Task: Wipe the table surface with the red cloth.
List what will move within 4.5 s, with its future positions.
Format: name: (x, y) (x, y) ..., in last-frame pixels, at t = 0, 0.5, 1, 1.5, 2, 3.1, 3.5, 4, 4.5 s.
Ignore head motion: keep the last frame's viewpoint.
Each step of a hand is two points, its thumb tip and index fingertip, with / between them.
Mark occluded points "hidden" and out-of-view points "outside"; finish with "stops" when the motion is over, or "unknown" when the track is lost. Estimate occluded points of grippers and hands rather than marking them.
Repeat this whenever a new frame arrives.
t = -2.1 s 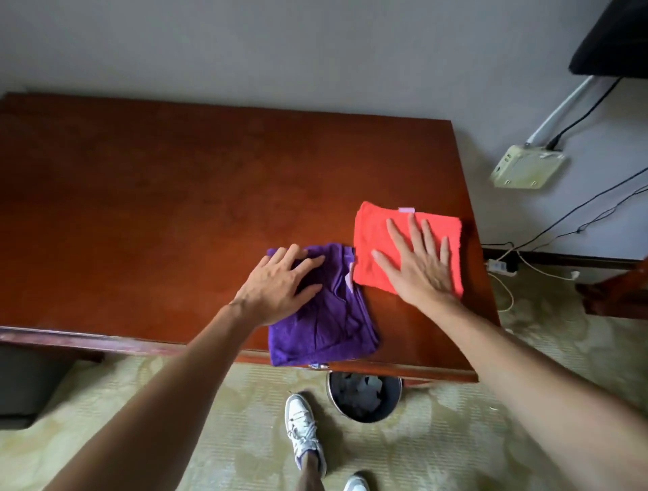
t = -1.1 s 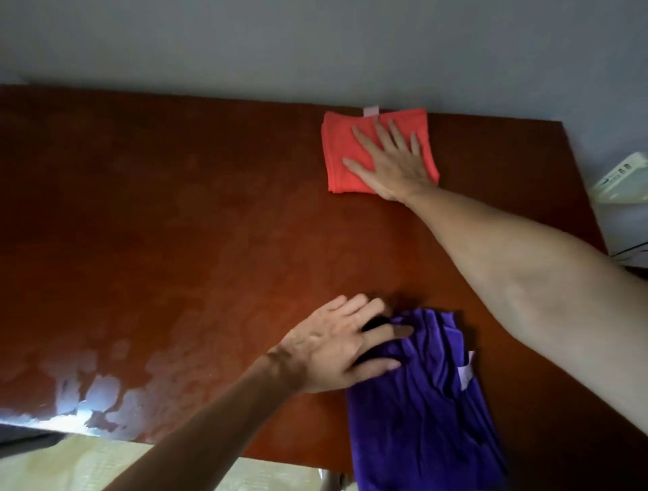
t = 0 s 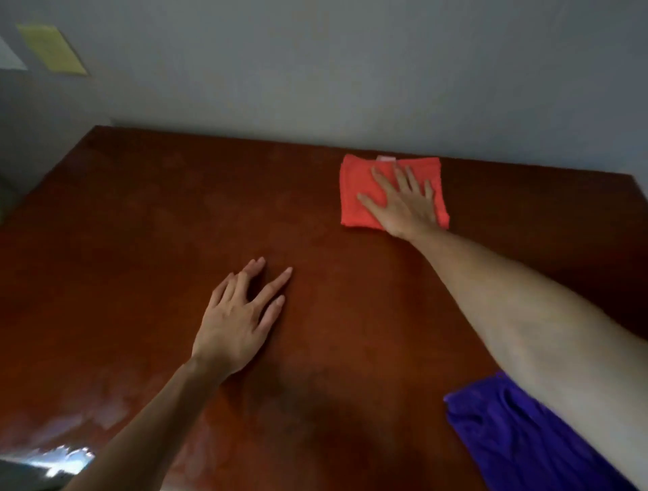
red cloth: (394, 192) (380, 219) (361, 489) (345, 224) (345, 173) (271, 233) (290, 167) (210, 285) (155, 339)
left hand: (278, 298)/(286, 266) (280, 297)/(284, 266) (227, 284)/(231, 260) (229, 248)/(234, 221) (226, 246)/(230, 212) (185, 217)/(191, 194) (197, 221)/(205, 193) (142, 228)/(152, 208) (119, 242)/(128, 219)
right hand: (361, 196)/(376, 169) (351, 225)/(364, 195) outside/(338, 422) (307, 219)/(334, 192) (310, 171)/(337, 148) (229, 227)/(264, 195) (255, 164)/(282, 141) (158, 290)/(206, 248) (101, 341)/(156, 287)

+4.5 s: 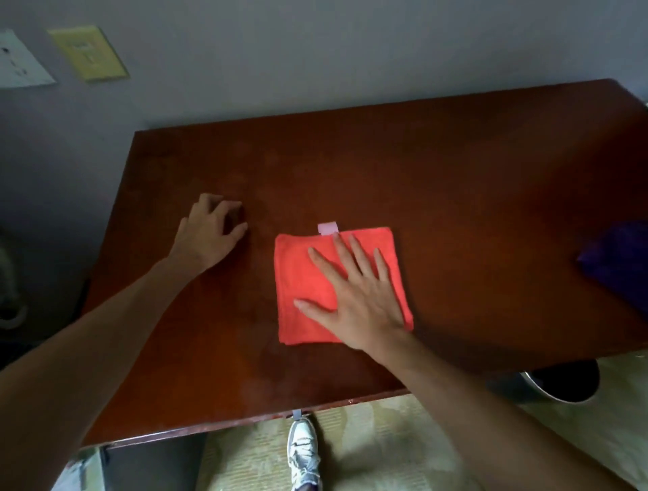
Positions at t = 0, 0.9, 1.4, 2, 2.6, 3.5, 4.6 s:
red cloth: (340, 286) (303, 146) (278, 346) (257, 167) (230, 186) (193, 219) (122, 299)
left hand: (245, 225)/(237, 204) (237, 191)/(237, 173) (180, 253)/(178, 232) (181, 191)/(179, 172) (157, 204)/(162, 184) (105, 205)/(120, 191) (50, 247)/(66, 252)
right hand: (298, 300)/(313, 247) (271, 151)/(288, 125) (227, 367)/(253, 303) (220, 173)/(240, 143) (194, 199)/(213, 165) (148, 228)/(175, 188) (64, 328)/(94, 271)

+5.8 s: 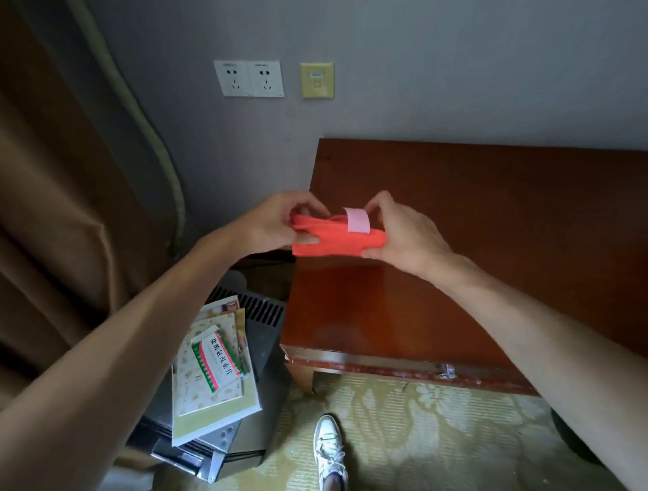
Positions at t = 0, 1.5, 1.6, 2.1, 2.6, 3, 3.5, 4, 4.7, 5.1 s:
red cloth: (338, 235) (342, 151) (345, 156) (394, 332) (410, 223) (408, 154) (438, 230) (488, 330) (458, 165) (488, 195)
left hand: (315, 247)/(325, 224) (318, 183)/(326, 179) (311, 185)/(321, 181) (338, 238)/(354, 232) (366, 216)/(373, 202) (383, 180)/(379, 157) (387, 219)/(396, 204) (435, 256)/(442, 240) (437, 187)/(424, 174) (454, 199)/(431, 182)
right hand: (360, 259)/(368, 216) (320, 150)/(326, 132) (322, 155)/(327, 137) (356, 331)/(366, 291) (383, 221)/(392, 194) (386, 151)/(390, 133) (413, 228)/(418, 203) (456, 316)/(466, 281) (438, 159)/(443, 141) (464, 190)/(468, 169)

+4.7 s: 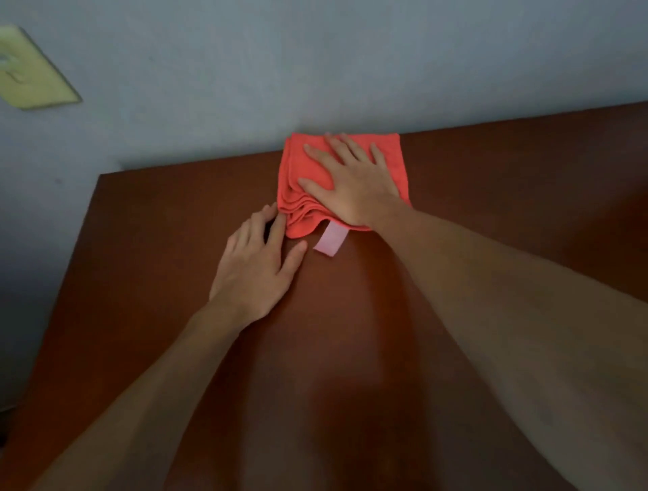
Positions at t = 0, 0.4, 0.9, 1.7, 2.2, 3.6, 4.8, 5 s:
red cloth: (342, 182) (392, 239) outside (475, 165) outside outside outside outside
left hand: (301, 244)/(283, 214) (327, 272)/(293, 231) (488, 342)/(460, 292) (453, 315)/(418, 274) (466, 319)/(428, 274) (504, 310)/(468, 277) outside/(622, 184) outside
right hand: (303, 181)/(310, 144) (348, 241)/(352, 196) outside/(600, 456) (444, 167)/(446, 133) outside outside outside outside

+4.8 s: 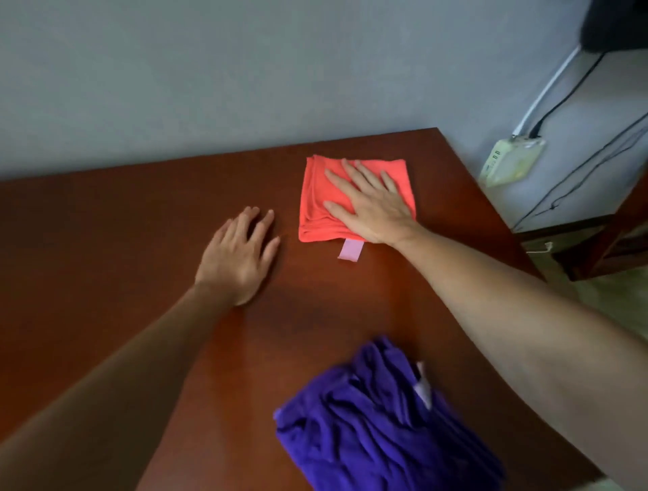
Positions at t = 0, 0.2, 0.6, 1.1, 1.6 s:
red cloth: (356, 198) (421, 270) (448, 269) (414, 162) (495, 313)
left hand: (275, 240)/(266, 215) (289, 253)/(280, 228) (365, 266)/(345, 239) (360, 261)/(345, 235) (358, 264)/(345, 236)
right hand: (330, 204)/(332, 170) (392, 277)/(389, 234) (418, 278)/(411, 234) (390, 167)/(387, 139) (464, 325)/(449, 273)

